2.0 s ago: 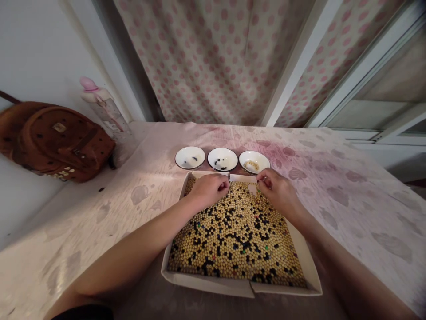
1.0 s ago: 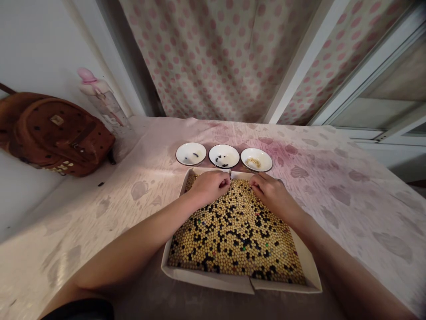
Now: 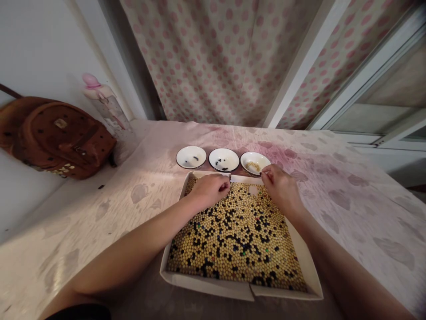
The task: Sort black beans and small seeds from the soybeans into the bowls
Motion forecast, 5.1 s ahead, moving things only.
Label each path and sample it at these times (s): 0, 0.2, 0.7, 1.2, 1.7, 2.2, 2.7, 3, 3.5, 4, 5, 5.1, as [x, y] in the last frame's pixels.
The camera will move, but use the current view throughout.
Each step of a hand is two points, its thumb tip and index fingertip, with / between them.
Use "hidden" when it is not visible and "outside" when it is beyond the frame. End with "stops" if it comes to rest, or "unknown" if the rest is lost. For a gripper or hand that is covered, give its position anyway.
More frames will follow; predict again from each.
yellow soybean: hidden hidden hidden hidden hidden hidden [254, 184] [262, 173] hidden hidden hidden hidden
right hand: [264, 174]/[263, 173] [265, 174]/[263, 171] [265, 179]/[260, 177] [256, 189]/[247, 191] [253, 189]/[249, 191] [252, 189]/[250, 192] [257, 184]/[256, 185] [265, 174]/[264, 174] [268, 174]/[264, 173] [263, 180]/[259, 180] [256, 188]/[254, 190] [254, 188]/[252, 190]

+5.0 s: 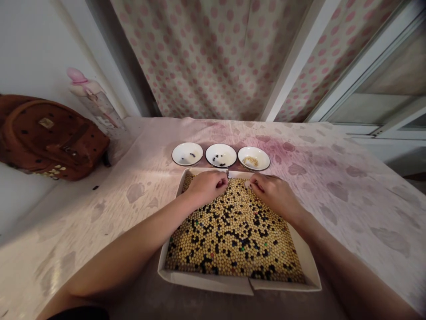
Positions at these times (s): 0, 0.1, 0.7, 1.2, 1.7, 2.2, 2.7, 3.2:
yellow soybean: hidden hidden hidden hidden hidden [252, 183] [263, 164] hidden
right hand: [254, 183]/[252, 185] [253, 183]/[250, 185] [252, 184]/[248, 187] [255, 185]/[251, 189] [255, 185]/[251, 189] [255, 182]/[254, 187] [264, 167]/[263, 166] [265, 166]/[261, 164]

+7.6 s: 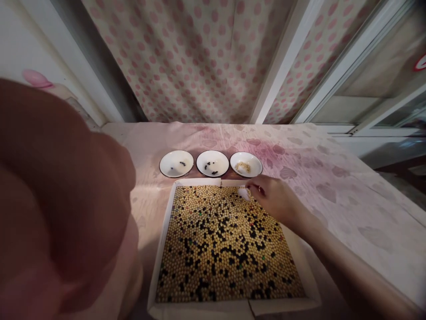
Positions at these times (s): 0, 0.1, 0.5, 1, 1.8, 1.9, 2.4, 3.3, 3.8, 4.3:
yellow soybean: hidden hidden hidden hidden hidden hidden [248, 195] [255, 172] hidden hidden
right hand: [254, 184]/[248, 188] [254, 188]/[246, 189] [254, 190]/[245, 191] [251, 190]/[246, 193] [248, 192]/[248, 198] [249, 193]/[249, 198] [253, 196]/[250, 201] [257, 173]/[256, 172] [259, 177]/[254, 176] [252, 189]/[241, 188]

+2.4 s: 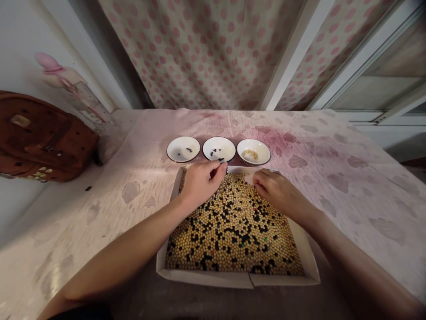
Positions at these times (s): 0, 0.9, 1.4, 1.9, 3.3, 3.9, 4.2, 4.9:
yellow soybean: [254, 182] [262, 160] hidden hidden hidden hidden hidden hidden
right hand: [259, 183]/[256, 188] [264, 161]/[264, 160] [267, 164]/[261, 163] [259, 176]/[248, 175] [265, 161]/[263, 159] [263, 170]/[254, 168] [260, 175]/[250, 173] [252, 178]/[251, 179]

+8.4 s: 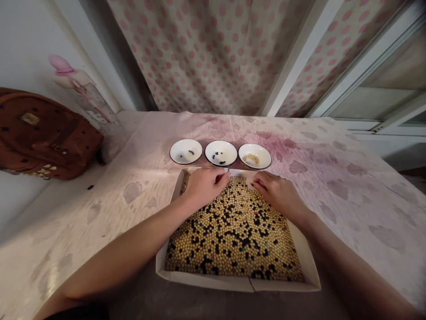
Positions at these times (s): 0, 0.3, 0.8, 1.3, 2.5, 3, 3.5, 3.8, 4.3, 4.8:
left hand: [228, 174]/[220, 186] [229, 174]/[221, 186] [229, 175]/[220, 186] [229, 175]/[220, 186] [229, 184]/[232, 185] stops

